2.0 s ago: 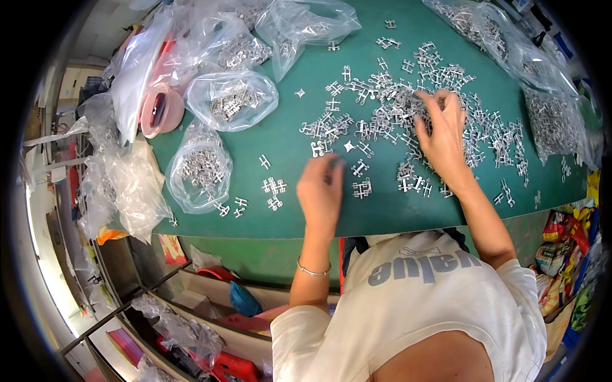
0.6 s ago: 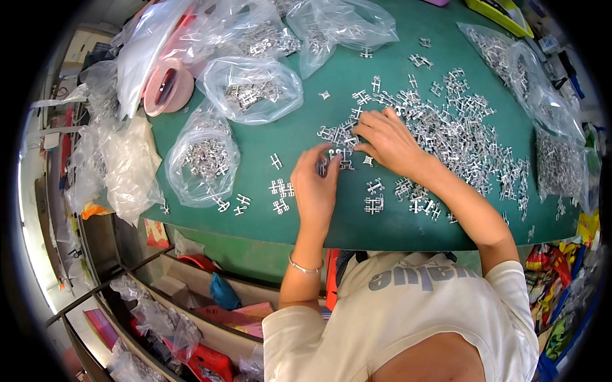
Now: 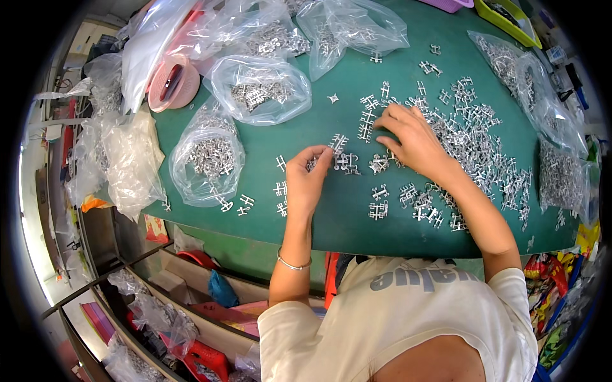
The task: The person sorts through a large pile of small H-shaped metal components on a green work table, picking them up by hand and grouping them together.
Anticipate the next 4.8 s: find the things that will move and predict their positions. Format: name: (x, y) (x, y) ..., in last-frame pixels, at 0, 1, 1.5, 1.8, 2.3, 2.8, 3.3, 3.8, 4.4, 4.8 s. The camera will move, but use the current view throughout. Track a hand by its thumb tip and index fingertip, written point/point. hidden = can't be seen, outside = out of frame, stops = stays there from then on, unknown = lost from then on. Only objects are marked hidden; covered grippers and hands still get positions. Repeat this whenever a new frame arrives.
handful of small silver metal components: (313, 163) (315, 169) (322, 178) (339, 188) (357, 218) (366, 234) (378, 258) (384, 258) (383, 255) (380, 245)
small silver metal ring: hidden hidden hidden hidden hidden (400, 219) (412, 242) (414, 241) (412, 238) (408, 234)
bunch of H-shaped metal components: hidden hidden (371, 151) (390, 163) (421, 192) (428, 223) (425, 255) (436, 255) (436, 248) (429, 256)
left hand: (329, 153)/(330, 154) (324, 159)/(321, 153) (341, 167)/(339, 160) (357, 178)/(355, 173) (379, 199)/(375, 193) (390, 220)/(393, 215) (402, 247)/(402, 242) (405, 247)/(404, 244) (404, 242)/(402, 239) (402, 238)/(403, 236)
right hand: (382, 141)/(378, 126) (373, 180)/(368, 171) (352, 163)/(350, 150) (373, 171)/(367, 159) (398, 193)/(402, 186) (410, 220)/(402, 213) (413, 259)/(411, 238) (422, 252)/(422, 244) (423, 243)/(417, 238) (417, 238)/(411, 238)

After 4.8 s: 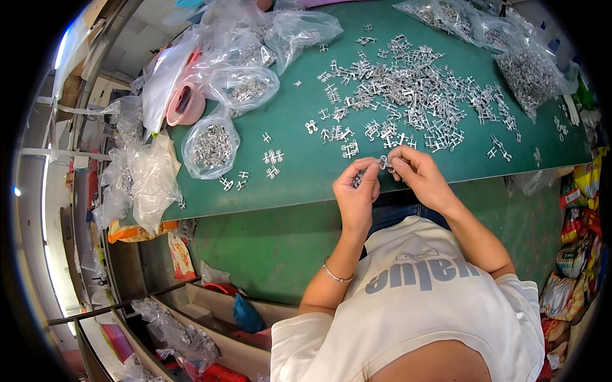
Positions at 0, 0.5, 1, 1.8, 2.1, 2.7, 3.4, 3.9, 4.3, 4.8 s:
handful of small silver metal components: (358, 180) (355, 187) (350, 182) (344, 183) (340, 195) (402, 167) (404, 158) (438, 157) (431, 155) (421, 154)
small silver metal ring: (382, 163) (384, 172) (377, 169) (344, 160) stops
bunch of H-shaped metal components: (409, 174) (406, 188) (388, 178) (424, 144) (432, 142) (451, 150) (541, 97) hidden hidden hidden
left hand: (376, 166)/(378, 166) (374, 169)/(376, 170) (368, 167)/(372, 165) (335, 163)/(348, 162) (331, 176)/(344, 170) (389, 143)/(411, 140) (396, 138)/(411, 133) (423, 130)/(447, 132) (417, 144)/(432, 146) (418, 130)/(426, 140)
right hand: (391, 162)/(388, 168) (392, 168)/(390, 180) (391, 173)/(389, 172) (428, 151)/(422, 133) (435, 148)/(425, 132) (441, 157)/(440, 137) (539, 98)/(537, 79) (484, 146)/(478, 125) (501, 149)/(495, 138) (507, 131)/(510, 125)

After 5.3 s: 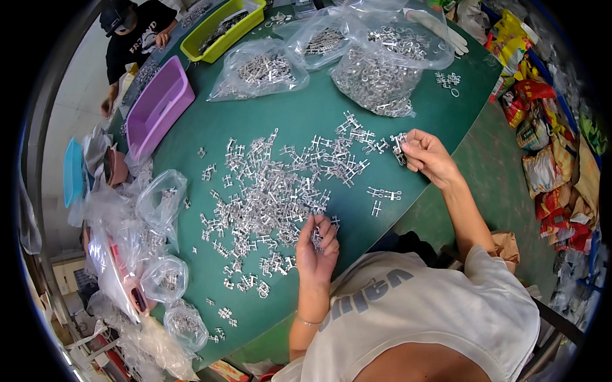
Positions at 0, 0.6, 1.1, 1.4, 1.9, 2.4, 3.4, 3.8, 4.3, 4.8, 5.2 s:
handful of small silver metal components: (317, 239) (346, 199) (328, 200) (330, 206) (340, 199) hidden hidden hidden hidden (229, 237) (222, 244)
bunch of H-shaped metal components: hidden hidden hidden hidden (386, 164) (369, 153) (334, 131) (268, 139) (278, 134) (256, 129) (244, 125)
left hand: (307, 218)/(317, 220) (366, 189)/(365, 187) (346, 185)/(348, 187) (347, 192)/(347, 193) (356, 187)/(353, 182) (331, 191)/(318, 177) (277, 184)/(256, 176) (305, 198)/(297, 187) (251, 212)/(234, 207) (230, 227)/(227, 224) (221, 234)/(221, 232)
right hand: (403, 146)/(407, 146) (378, 182)/(377, 179) (391, 165)/(391, 165) (391, 159)/(391, 147) (385, 150)/(367, 154) (361, 136)/(361, 126) (315, 143)/(310, 140) (267, 144)/(265, 133) (269, 145)/(262, 134) (240, 125)/(234, 126) (235, 137)/(235, 134)

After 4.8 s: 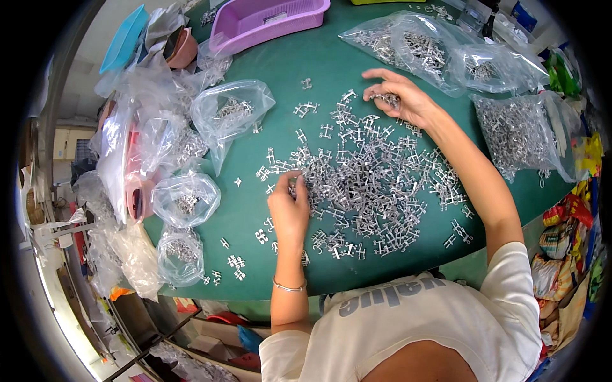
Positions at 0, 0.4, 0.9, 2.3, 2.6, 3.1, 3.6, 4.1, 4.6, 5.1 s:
handful of small silver metal components: (293, 188) (279, 192) hidden (278, 166) (277, 169) (277, 174) (279, 176) (289, 180) (301, 185) (312, 205)
bunch of H-shaped metal components: (387, 99) (373, 86) (327, 155) (331, 128) (346, 125) (371, 129) (438, 61) (424, 53) hidden hidden
H-shaped metal component: hidden hidden hidden hidden hidden hidden hidden hidden (329, 173) (345, 196)
left hand: (300, 179)/(298, 174) (285, 181)/(284, 178) (305, 180)/(291, 168) (290, 157)/(288, 154) (281, 162)/(280, 159) (292, 165)/(291, 163) (296, 167)/(295, 167) (296, 165)/(297, 163) (312, 173)/(320, 167) (333, 197)/(336, 196)
right hand: (374, 85)/(364, 81) (358, 91)/(356, 88) (324, 164)/(322, 148) (335, 137)/(331, 123) (332, 110)/(325, 119) (368, 106)/(357, 116) (442, 46)/(437, 48) (417, 64)/(418, 41) (337, 171)/(331, 168) (344, 181)/(340, 182)

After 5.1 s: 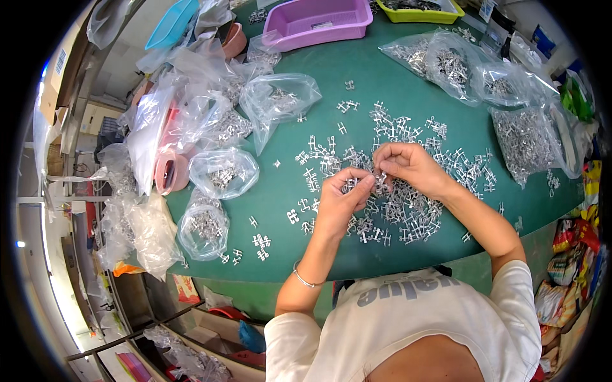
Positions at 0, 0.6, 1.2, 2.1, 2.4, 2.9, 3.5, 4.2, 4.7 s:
handful of small silver metal components: (350, 184) (353, 198) (362, 215) (370, 220) (369, 219) (372, 220) (355, 220) (358, 217) hidden
H-shaped metal component: (380, 179) (382, 193) (389, 195) (386, 195) (381, 196) (385, 193) (383, 200) hidden hidden
left hand: (370, 179)/(371, 179) (374, 192)/(375, 192) (383, 203)/(381, 195) (375, 193)/(382, 196) (375, 195)/(386, 197) (374, 196)/(384, 193) (367, 200)/(375, 187) (373, 201)/(380, 204) (338, 167)/(328, 156)
right hand: (380, 165)/(376, 166) (392, 198)/(389, 191) (402, 194)/(396, 182) (392, 203)/(385, 188) (394, 201)/(384, 189) (394, 195)/(387, 189) (391, 202)/(389, 198) (405, 190)/(402, 179) (359, 146)/(362, 138)

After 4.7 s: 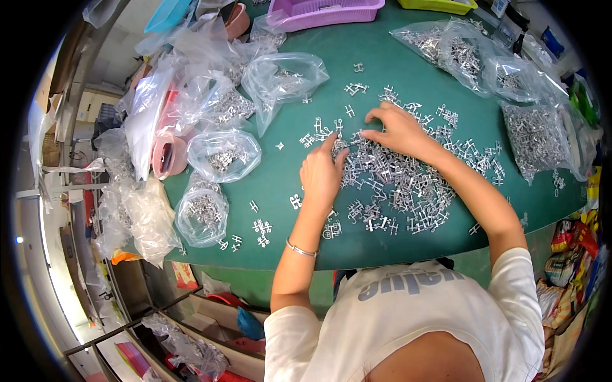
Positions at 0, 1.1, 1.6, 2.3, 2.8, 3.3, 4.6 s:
handful of small silver metal components: hidden (315, 176) (310, 177) (315, 182) (341, 176) hidden (349, 184)
bunch of H-shaped metal components: hidden (386, 126) (359, 151) (394, 139) (393, 160) (402, 126) (441, 172)
left hand: (345, 151)/(335, 139) (332, 164)/(337, 164) (325, 163)/(330, 168) (331, 168)/(336, 174) (357, 161)/(365, 168) (347, 156)/(345, 142) (367, 179)/(363, 165)
right hand: (368, 129)/(371, 122) (379, 133)/(384, 128) (354, 157)/(357, 151) (379, 149)/(383, 153) (372, 142)/(363, 147) (389, 106)/(379, 111) (446, 157)/(434, 158)

